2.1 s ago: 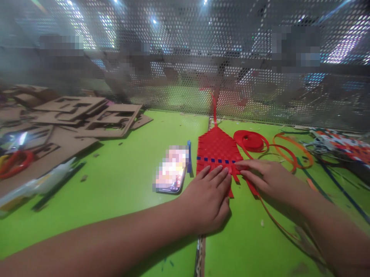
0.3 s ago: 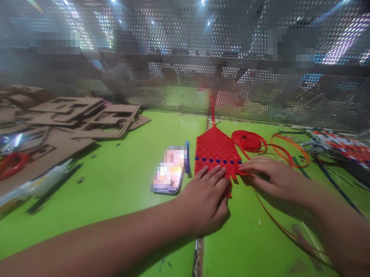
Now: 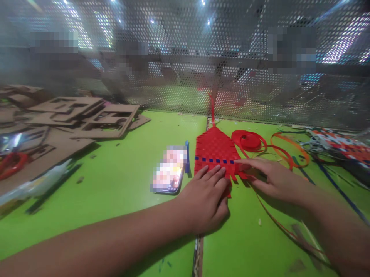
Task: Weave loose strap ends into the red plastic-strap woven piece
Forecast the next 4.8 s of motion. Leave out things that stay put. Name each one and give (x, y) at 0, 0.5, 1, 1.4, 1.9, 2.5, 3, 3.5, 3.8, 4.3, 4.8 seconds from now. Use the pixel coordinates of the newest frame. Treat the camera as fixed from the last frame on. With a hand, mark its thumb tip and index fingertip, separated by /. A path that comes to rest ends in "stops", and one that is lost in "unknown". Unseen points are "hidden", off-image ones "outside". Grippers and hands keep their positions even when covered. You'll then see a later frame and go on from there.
long loose red plastic strap: (267, 212) (269, 212) (266, 203) (259, 208) (262, 208) (262, 209) (262, 209) (272, 211) (271, 212) (274, 210) (275, 210)
right hand: (250, 178)/(235, 163) (249, 180)/(237, 183) (242, 168)/(240, 157) (240, 169)/(239, 169) (240, 172)/(237, 169) (241, 171)/(238, 169) (242, 170)/(237, 159) (248, 175)/(240, 154) (243, 178)/(235, 166) (239, 175)/(235, 174) (237, 168)/(241, 170)

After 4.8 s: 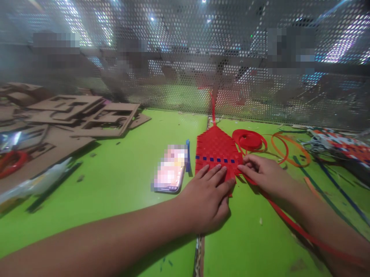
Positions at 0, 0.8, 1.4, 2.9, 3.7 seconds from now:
left hand: (231, 201)/(237, 180) (231, 202)/(237, 180) (231, 202)/(237, 180) (231, 202)/(237, 180) (230, 200)/(229, 185)
right hand: (238, 167)/(242, 170) (238, 165)/(238, 167) (242, 166)/(242, 153) (242, 186)/(237, 170) (244, 190)/(238, 171)

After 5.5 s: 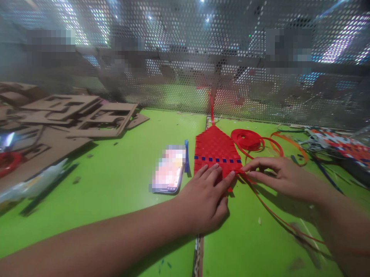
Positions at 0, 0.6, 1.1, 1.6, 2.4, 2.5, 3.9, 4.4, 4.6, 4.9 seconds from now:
left hand: (230, 200)/(236, 173) (231, 202)/(230, 179) stops
right hand: (248, 173)/(243, 172) (239, 185)/(231, 175) (241, 173)/(234, 175) (239, 171)/(236, 174) (235, 167)/(235, 171) (237, 170)/(234, 174) (233, 173)/(235, 174) (233, 171)/(241, 158) (233, 173)/(241, 162) (234, 173)/(246, 166)

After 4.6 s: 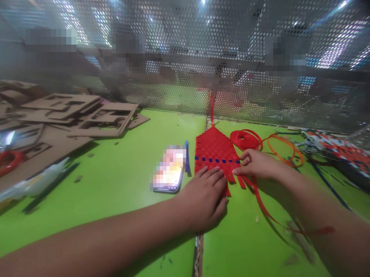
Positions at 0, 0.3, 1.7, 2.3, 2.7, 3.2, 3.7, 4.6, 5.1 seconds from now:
left hand: (231, 200)/(229, 180) (230, 201)/(230, 180) (230, 185)/(226, 182) (226, 169)/(224, 174) (224, 168)/(222, 172) (225, 171)/(223, 169) (226, 171)/(223, 167) (225, 173)/(225, 174) (225, 181)/(226, 180)
right hand: (232, 173)/(240, 163) (233, 173)/(244, 167) (234, 174)/(242, 168) (233, 175)/(240, 165) (234, 174)/(225, 153) (235, 175)/(222, 159) (234, 173)/(223, 157) (233, 169)/(233, 170) (234, 169)/(233, 171)

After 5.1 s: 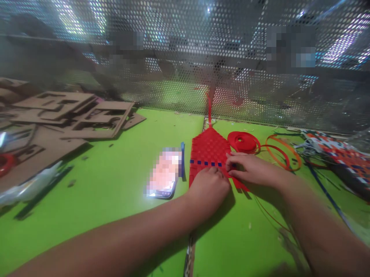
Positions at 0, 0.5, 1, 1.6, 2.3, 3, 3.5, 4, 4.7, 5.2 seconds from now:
left hand: (220, 185)/(221, 183) (221, 190)/(223, 172) (214, 180)/(215, 182) (210, 167)/(208, 169) (199, 187)/(201, 184) (201, 179)/(202, 185) (202, 182)/(203, 184) (203, 176)/(204, 182) (208, 172)/(205, 179) (205, 169)/(207, 170)
right hand: (230, 172)/(229, 174) (225, 172)/(229, 171) (221, 168)/(224, 159) (221, 168)/(224, 160) (220, 169)/(224, 160) (220, 169)/(224, 160) (221, 168)/(224, 160) (221, 169)/(224, 161) (221, 168)/(224, 160) (221, 169)/(219, 169)

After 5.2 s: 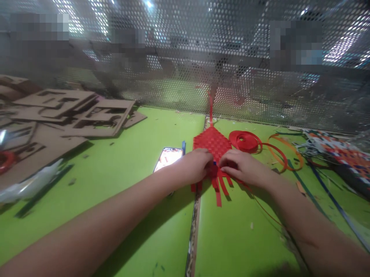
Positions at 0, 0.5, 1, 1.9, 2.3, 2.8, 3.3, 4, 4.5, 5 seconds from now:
left hand: (206, 168)/(208, 169) (208, 171)/(210, 172) (210, 166)/(205, 166) (210, 203)/(214, 183) (206, 201)/(212, 185) (213, 196)/(216, 182) (215, 198)/(217, 183) (209, 189)/(210, 186) (193, 179)/(195, 184) (197, 180)/(195, 185)
right hand: (222, 168)/(220, 168) (223, 170)/(221, 173) (217, 177)/(211, 176) (218, 179)/(206, 174) (216, 178)/(205, 175) (216, 179)/(206, 176) stops

